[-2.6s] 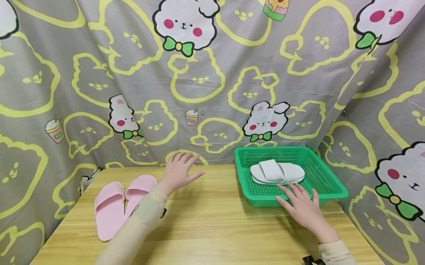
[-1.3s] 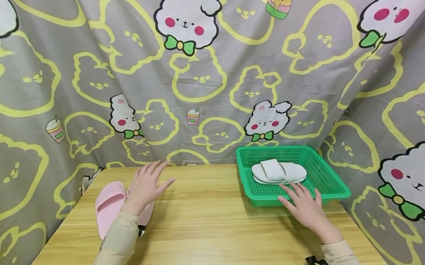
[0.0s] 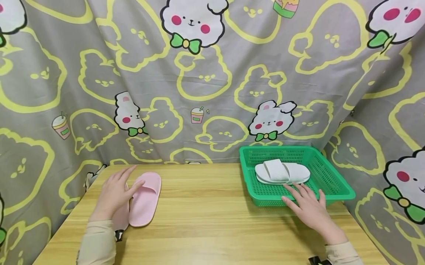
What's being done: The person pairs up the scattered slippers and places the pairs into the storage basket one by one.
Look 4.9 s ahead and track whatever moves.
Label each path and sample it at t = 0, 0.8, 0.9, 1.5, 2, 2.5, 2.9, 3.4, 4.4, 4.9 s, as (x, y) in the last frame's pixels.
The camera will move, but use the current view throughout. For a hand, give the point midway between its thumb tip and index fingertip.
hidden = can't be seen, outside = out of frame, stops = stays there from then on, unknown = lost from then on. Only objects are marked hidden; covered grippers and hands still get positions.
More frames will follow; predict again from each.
left hand: (138, 175) (129, 178) (128, 178) (124, 180) (121, 181) (120, 183) (120, 186) (121, 191) stops
right hand: (285, 193) (283, 192) (280, 193) (261, 198) (243, 196) (225, 194) (212, 194) (199, 194) (182, 193) (180, 193)

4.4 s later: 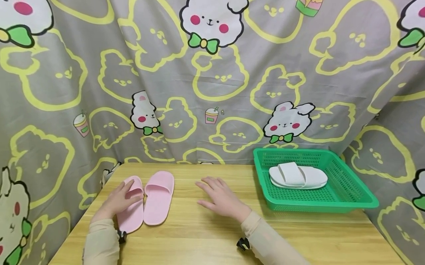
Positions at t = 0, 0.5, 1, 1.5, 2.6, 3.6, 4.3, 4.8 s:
pink slipper: (130, 205) (133, 205) (138, 206) stops
right hand: (197, 194) (194, 194) (187, 192) (180, 192) (169, 184) (161, 180) stops

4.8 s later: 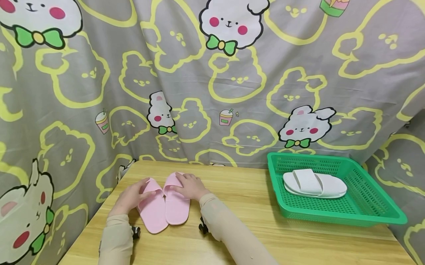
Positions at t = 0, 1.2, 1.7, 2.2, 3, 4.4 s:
pink slipper: (153, 206) (151, 206) (151, 201) (153, 194) (154, 192) (154, 191)
pink slipper: (177, 199) (181, 201) (185, 198) (188, 193) (191, 192) (198, 188)
left hand: (151, 187) (149, 185) (147, 181) (145, 177) stops
right hand: (172, 181) (180, 181) (187, 179) (194, 177) (198, 176) (208, 176)

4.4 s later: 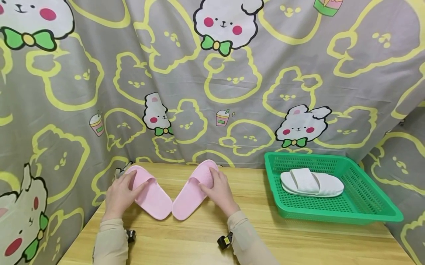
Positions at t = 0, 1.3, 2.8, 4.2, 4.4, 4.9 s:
pink slipper: (150, 193) (151, 190) (151, 182) (158, 180) (159, 180) (162, 179)
pink slipper: (195, 190) (201, 183) (204, 177) stops
left hand: (139, 178) (139, 176) (139, 173) (146, 174) stops
right hand: (204, 177) (213, 171) (219, 168) stops

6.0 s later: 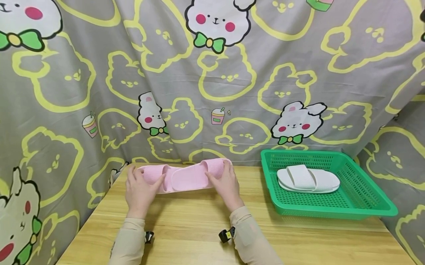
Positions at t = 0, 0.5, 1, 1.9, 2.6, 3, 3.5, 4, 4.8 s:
pink slipper: (164, 179) (167, 181) (169, 182) (172, 185) stops
pink slipper: (201, 176) (201, 178) (201, 178) (202, 180) (199, 180) (198, 180) (197, 180) (195, 180) (193, 180)
left hand: (152, 175) (155, 176) (158, 177) (162, 179) stops
right hand: (214, 167) (214, 168) (215, 167) (214, 168) (211, 169) (208, 169) (206, 170) (205, 170) (202, 171)

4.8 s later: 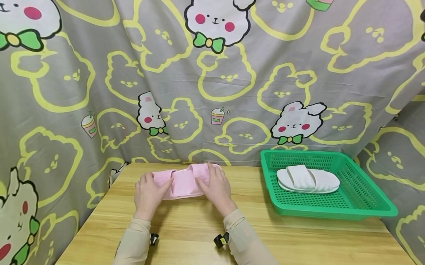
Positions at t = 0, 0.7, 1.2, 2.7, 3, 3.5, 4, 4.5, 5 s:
right hand: (202, 171) (200, 173) (197, 178) (196, 181) (196, 182) (194, 183) stops

